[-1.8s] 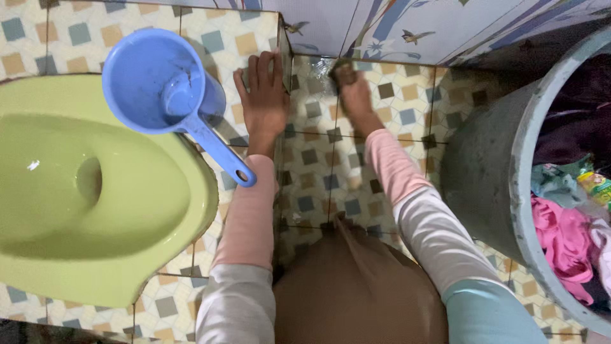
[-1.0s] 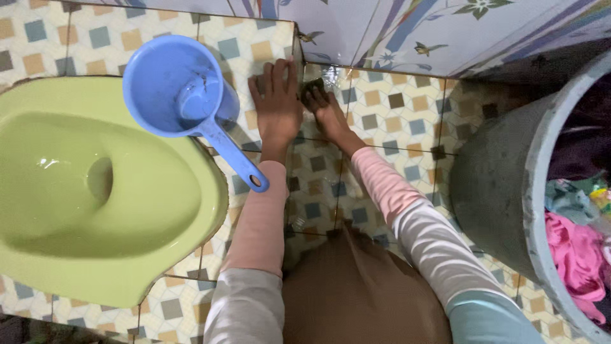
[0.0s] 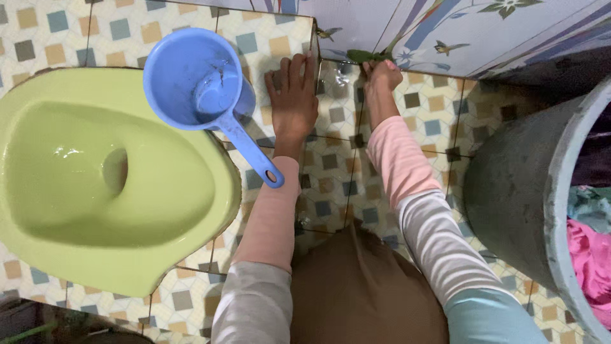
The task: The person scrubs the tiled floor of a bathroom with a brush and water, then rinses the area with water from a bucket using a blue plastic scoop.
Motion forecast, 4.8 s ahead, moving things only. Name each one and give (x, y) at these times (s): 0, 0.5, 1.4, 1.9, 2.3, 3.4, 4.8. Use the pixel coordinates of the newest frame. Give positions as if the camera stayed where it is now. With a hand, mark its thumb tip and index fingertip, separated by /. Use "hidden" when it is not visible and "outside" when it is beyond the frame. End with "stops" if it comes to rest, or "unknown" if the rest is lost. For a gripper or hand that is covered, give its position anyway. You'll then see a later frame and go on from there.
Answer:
green scouring pad: (368, 56) (360, 26) (426, 30) (421, 66) (466, 53) (480, 68) (352, 73)
right hand: (381, 62)/(387, 61) (365, 31)/(376, 34) (438, 39)/(447, 37) (436, 73)/(433, 70) (474, 61)/(482, 54) (520, 57)/(514, 44) (352, 83)/(351, 72)

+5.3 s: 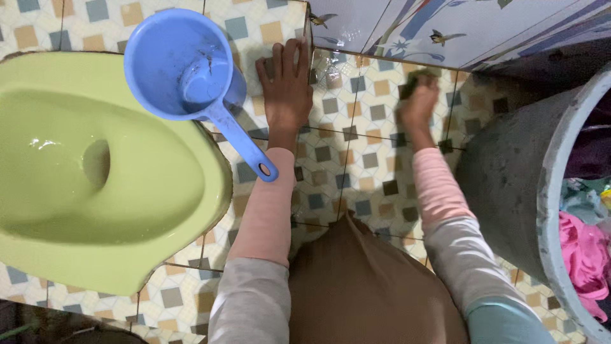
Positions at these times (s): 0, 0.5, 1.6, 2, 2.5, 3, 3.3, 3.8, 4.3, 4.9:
green scouring pad: (417, 82) (323, 31) (405, 71) (413, 101) (447, 137) (353, 170) (428, 160) (344, 193) (432, 210) (421, 226)
left hand: (307, 86)/(301, 40) (308, 86)/(301, 39) (308, 83)/(301, 39) (314, 85)/(306, 41) (311, 81)/(309, 45) (309, 109)/(316, 74) (330, 158)/(342, 134) (324, 173)/(335, 159) (327, 177)/(334, 162) (316, 179)/(327, 162)
right hand: (413, 94)/(418, 73) (331, 31)/(336, 21) (411, 76)/(406, 70) (416, 111)/(409, 107) (428, 159)/(437, 136) (356, 186)/(359, 172) (411, 167)/(423, 157) (344, 210)/(336, 197) (417, 208)/(416, 206) (412, 240)/(417, 229)

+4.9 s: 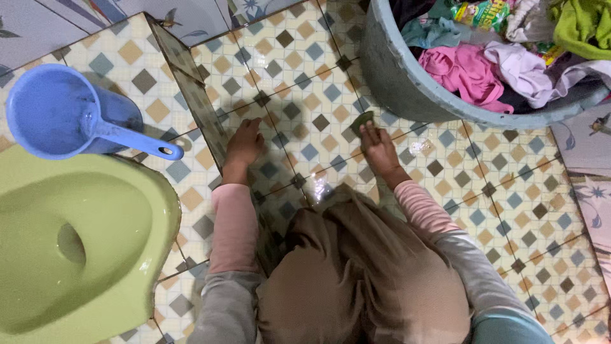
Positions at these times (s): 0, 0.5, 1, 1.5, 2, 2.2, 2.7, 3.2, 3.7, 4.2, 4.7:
green scouring pad: (363, 123) (315, 182) (369, 139) (330, 97) (266, 189) (262, 188) (244, 138) (275, 180) (286, 187) (364, 113) (321, 145)
left hand: (259, 137)/(259, 119) (252, 134)/(254, 120) (258, 127)/(263, 110) (249, 147)/(249, 130) (238, 168)/(214, 140) (243, 169)/(212, 142) (245, 168)/(215, 144) (242, 168)/(218, 144) (243, 170)/(218, 144) (244, 171)/(222, 142) (246, 167)/(224, 138)
right hand: (361, 137)/(363, 129) (329, 202)/(323, 181) (369, 155)/(365, 149) (342, 115)/(332, 106) (291, 194)/(274, 196) (281, 187)/(267, 184) (259, 152)/(246, 143) (286, 182)/(278, 182) (309, 191)/(287, 187) (360, 136)/(360, 116) (330, 162)/(330, 153)

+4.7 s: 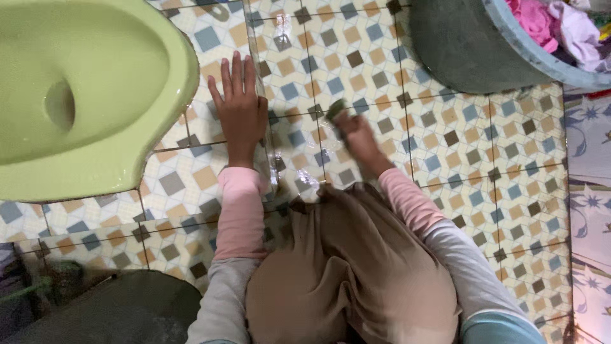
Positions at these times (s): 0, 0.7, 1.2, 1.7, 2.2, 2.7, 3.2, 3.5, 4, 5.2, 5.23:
green scouring pad: (336, 111) (330, 153) (379, 124) (394, 91) (311, 137) (378, 76) (317, 91) (348, 63) (311, 61) (261, 33) (267, 36)
left hand: (261, 100)/(247, 58) (252, 94)/(238, 51) (250, 94)/(234, 51) (247, 96)/(231, 53) (245, 95)/(228, 52) (245, 95)/(228, 53) (245, 88)/(221, 54) (244, 88)/(219, 54) (250, 94)/(223, 56) (252, 93)/(227, 52) (251, 92)/(227, 51)
right hand: (341, 130)/(343, 122) (349, 163)/(344, 160) (375, 147)/(371, 137) (396, 112)/(389, 98) (330, 150)/(316, 138) (371, 94)/(370, 84) (336, 109)/(319, 101) (341, 82)/(345, 69) (330, 82)/(317, 70) (278, 54)/(267, 36) (281, 58)/(270, 39)

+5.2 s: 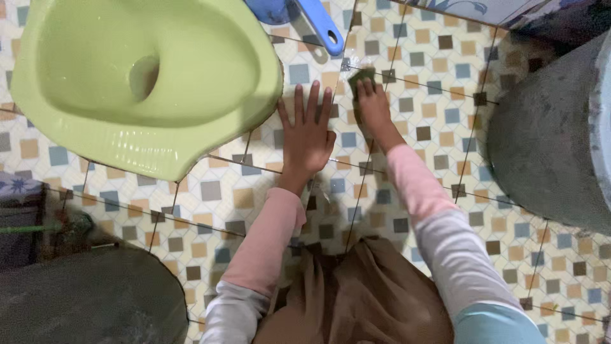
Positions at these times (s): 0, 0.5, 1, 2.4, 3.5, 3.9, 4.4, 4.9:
green scouring pad: (362, 79) (365, 65) (359, 92) (327, 171) (352, 133) (371, 148) stops
blue plastic scoop: (291, 11) (291, 11) (291, 11) (291, 11) (291, 11) (291, 11) outside (248, 43)
left hand: (330, 131)/(328, 89) (331, 133)/(328, 90) (333, 132)/(328, 88) (331, 129)/(328, 88) (332, 133)/(328, 93) (325, 128)/(332, 107) (278, 143)/(282, 124) (247, 198)/(241, 172)
right hand: (363, 100)/(362, 80) (362, 86)/(362, 64) (359, 113)/(358, 92) (336, 180)/(327, 179) (360, 156)/(350, 139) (374, 79)/(369, 71) (314, 9)/(311, 21) (318, 99)/(305, 96)

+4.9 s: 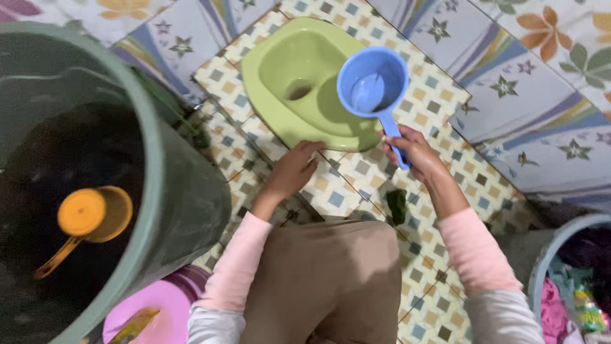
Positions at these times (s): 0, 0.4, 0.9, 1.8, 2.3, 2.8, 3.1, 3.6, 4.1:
blue plastic scoop: (373, 88) (256, 100) (27, 189) (119, 177) outside (252, 79) (283, 49) outside (138, 26)
left hand: (316, 162)/(323, 147) (236, 223)/(226, 189) (74, 237)/(77, 231) (50, 211)/(36, 203) (85, 176)/(77, 169) (226, 96)/(233, 88) (226, 101)/(229, 97) (222, 93)/(225, 86) (167, 99)/(172, 98)
right hand: (391, 139)/(383, 135) (318, 167)/(309, 157) (91, 185)/(103, 167) (132, 170)/(151, 161) (90, 70)/(98, 68) (272, 77)/(283, 83) (290, 54)/(296, 54) outside (168, 57)/(174, 34)

